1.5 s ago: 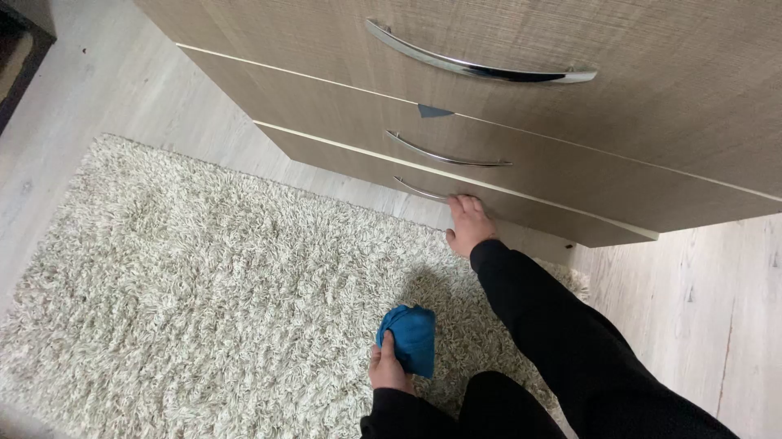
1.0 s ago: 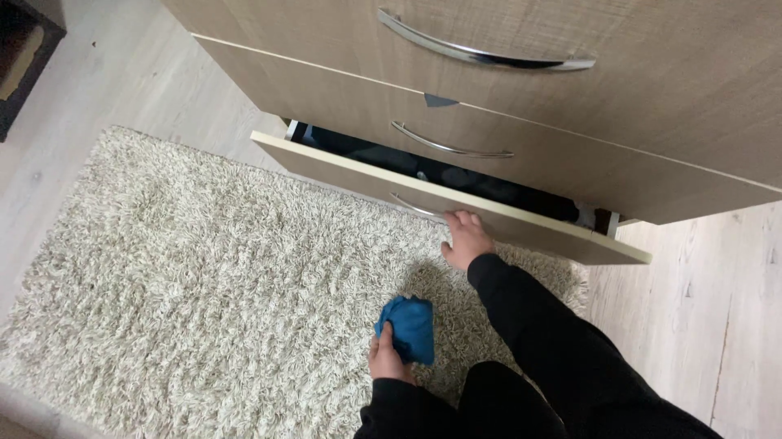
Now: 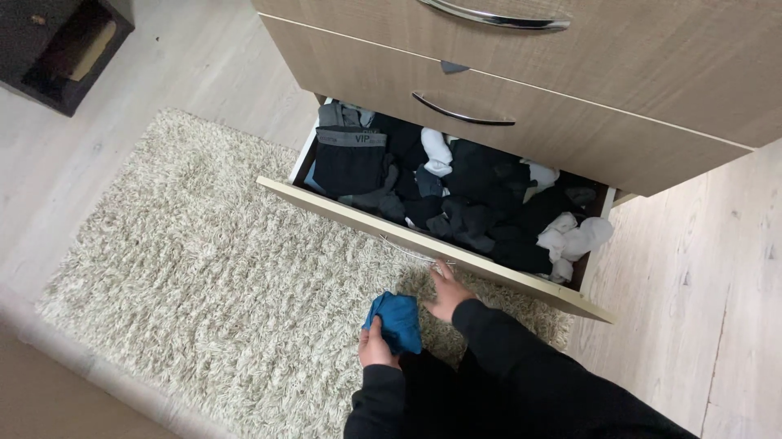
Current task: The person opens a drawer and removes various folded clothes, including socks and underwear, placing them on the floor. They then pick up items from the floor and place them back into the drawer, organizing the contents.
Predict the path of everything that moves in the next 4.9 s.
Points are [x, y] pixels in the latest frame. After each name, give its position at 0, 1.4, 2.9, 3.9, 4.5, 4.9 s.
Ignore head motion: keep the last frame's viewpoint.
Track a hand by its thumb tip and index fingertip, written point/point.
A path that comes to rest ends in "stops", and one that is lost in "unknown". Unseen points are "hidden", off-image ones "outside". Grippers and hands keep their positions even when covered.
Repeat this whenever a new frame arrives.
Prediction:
teal folded underwear: [396, 322] [407, 310] stops
black underwear with gray VIP waistband: [351, 162] [350, 150] [290, 234] [294, 205] stops
dark gray crumpled underwear: [342, 116] [342, 116] [342, 116] [346, 128] [263, 159] [285, 247]
left hand: [374, 318]/[379, 315] [354, 171]/[359, 186] [297, 263]/[278, 274] [366, 154]/[362, 158] [271, 200]/[265, 195] [303, 263]/[295, 262]
right hand: [426, 306]/[433, 267] [416, 224]/[421, 223] [412, 227]/[418, 228] [405, 225]/[409, 222] stops

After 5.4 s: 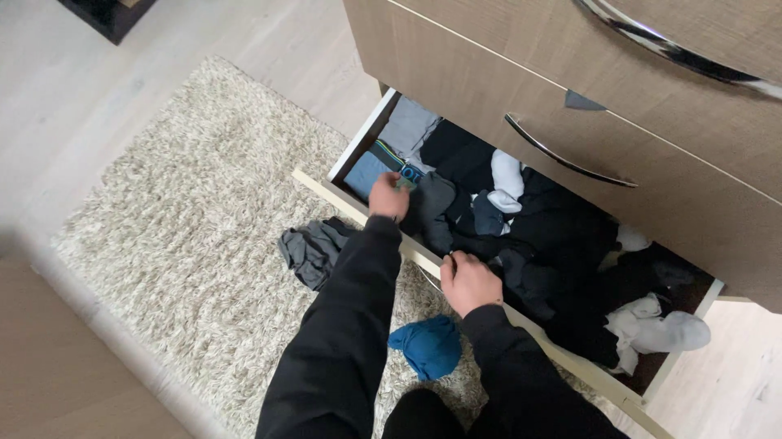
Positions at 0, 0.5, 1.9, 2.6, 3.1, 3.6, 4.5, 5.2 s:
mint green underwear with blue waistband: [404, 182] [413, 182] [335, 258] [320, 239] stops
blue underwear with striped waistband: [369, 172] [369, 172] [369, 172] [384, 170] [376, 162] [299, 231] [336, 248] [336, 248]
white underwear with lettered waistband: hidden hidden [404, 187] [404, 187] [404, 187] [404, 187] [416, 176] [418, 179]
left hand: [401, 183]/[395, 174] [412, 192]/[399, 188] [319, 235]/[297, 234] [386, 180]/[366, 169] [377, 170]/[362, 166] [293, 234]/[283, 238] [411, 172]/[402, 167] [419, 186]/[403, 180]

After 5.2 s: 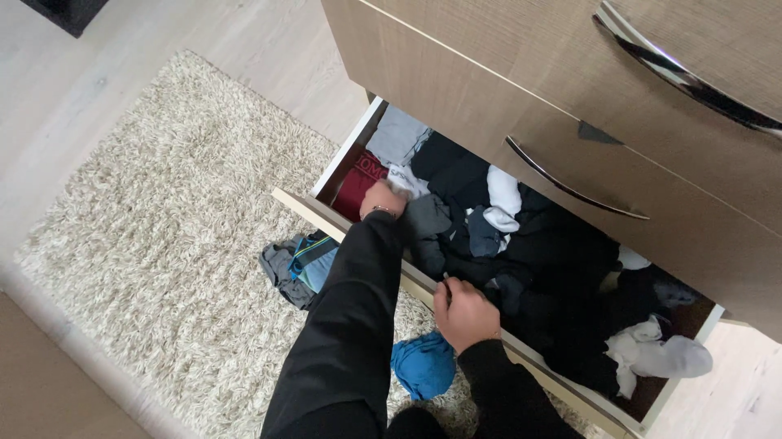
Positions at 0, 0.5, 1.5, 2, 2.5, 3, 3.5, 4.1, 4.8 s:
white underwear with lettered waistband: [404, 184] [335, 189] [292, 269] [300, 264] stops
dark red underwear: [357, 184] [357, 184] [357, 184] [357, 184] [347, 179] [346, 180] [284, 238] [255, 297] [255, 297]
left hand: [406, 193]/[389, 186] [317, 193]/[305, 200] [334, 262]/[313, 257] [366, 311]/[312, 323] [382, 333]/[319, 325] [387, 333]/[319, 324] [355, 329]/[324, 322] [391, 202]/[390, 192] [383, 196]/[379, 194]
right hand: [441, 285]/[448, 286] [438, 280]/[446, 284] [436, 281]/[441, 278] [400, 214]/[399, 206] [372, 182]/[373, 179] [376, 176]/[368, 175] [328, 244]/[310, 239] [429, 179]/[425, 170] [397, 133]/[406, 128]

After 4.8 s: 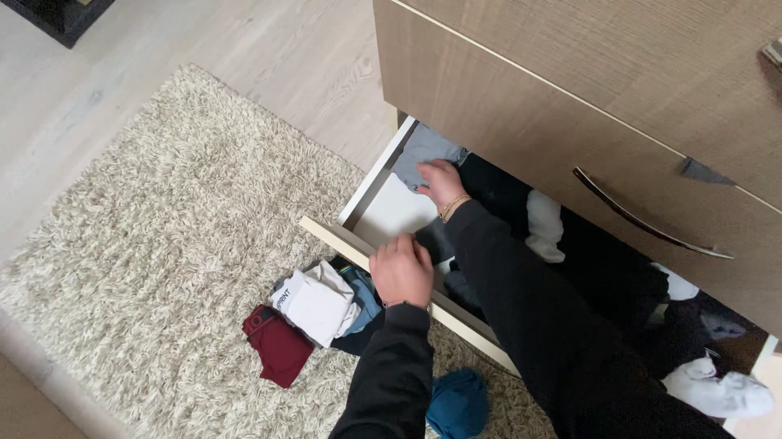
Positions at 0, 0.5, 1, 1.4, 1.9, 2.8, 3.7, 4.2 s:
light gray folded underwear: [425, 155] [427, 154] [307, 232] [298, 332] stops
light blue underwear with UOMO waistband: hidden hidden [435, 175] [435, 175] [425, 159] [416, 165] [320, 303] [320, 303]
right hand: [420, 166]/[427, 159] [428, 163]/[423, 157] [357, 254]/[323, 247] [391, 216]/[382, 204] [411, 172]/[425, 161] [435, 156]/[421, 159] [423, 282]/[413, 267] [481, 323]/[485, 312]

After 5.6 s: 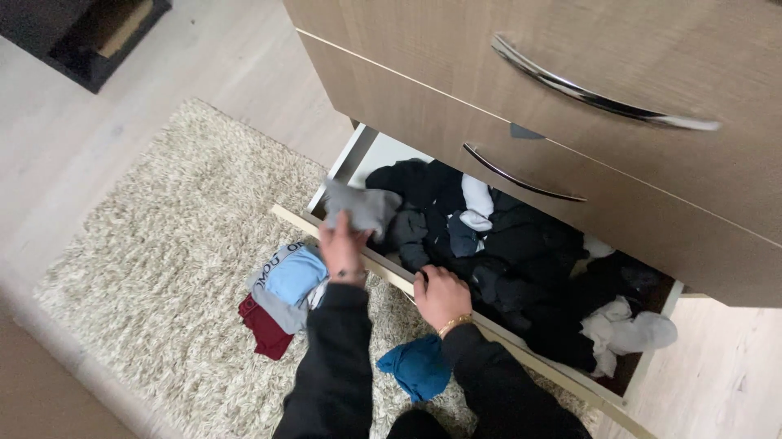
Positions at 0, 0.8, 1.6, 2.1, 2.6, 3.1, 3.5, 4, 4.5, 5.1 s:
gray underwear with black lettering: [360, 209] [288, 292] [297, 367] stops
olive green underwear: hidden [401, 188] [405, 170] [405, 172] [383, 181] [284, 260] [289, 272] stops
long black folded socks: hidden hidden hidden hidden [424, 177] [424, 177] [424, 177] [423, 175] [421, 174] [351, 282]
left hand: [341, 215]/[341, 222] [276, 314]/[280, 315] [408, 183]/[395, 182] [415, 185]/[396, 189] [383, 204]/[376, 187] [260, 282]/[261, 262] [313, 284]/[295, 278] [421, 199]/[401, 186] [409, 190]/[402, 187] [332, 314]/[328, 310]
right hand: [419, 276]/[425, 273] [456, 290]/[457, 287] [456, 293]/[461, 287] [457, 297]/[462, 289] [454, 290]/[459, 290] [453, 289]/[459, 286] [453, 287]/[459, 284] [452, 287]/[458, 284] [454, 288]/[460, 282] [473, 295]/[472, 288]

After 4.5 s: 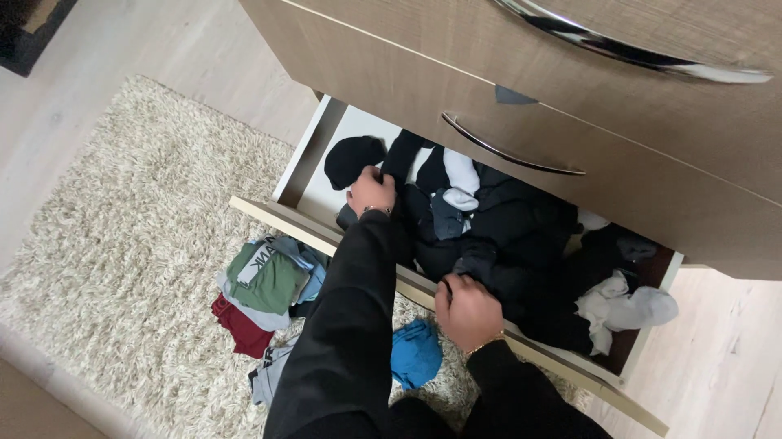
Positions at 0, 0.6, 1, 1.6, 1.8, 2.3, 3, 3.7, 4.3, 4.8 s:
long black folded socks: [400, 159] [329, 295] [332, 344] [390, 371] stops
black rolled socks: hidden hidden [475, 259] [475, 259] [479, 255] [464, 266] [362, 303] [353, 309] stops
charcoal rolled socks: hidden hidden hidden hidden hidden hidden [477, 261] [482, 255] [330, 325] [314, 351]
left hand: [388, 177]/[380, 174] [311, 324]/[306, 320] [308, 370]/[302, 367] [477, 285]/[471, 269] [515, 286]/[509, 249] [467, 292]/[449, 262] [387, 303]/[363, 285] [478, 265]/[470, 239] [339, 326]/[309, 311] [418, 275]/[404, 256]
right hand: [442, 285]/[448, 277] [462, 293]/[461, 285] [536, 309]/[545, 294] [532, 303]/[537, 292] [532, 306]/[538, 295] stops

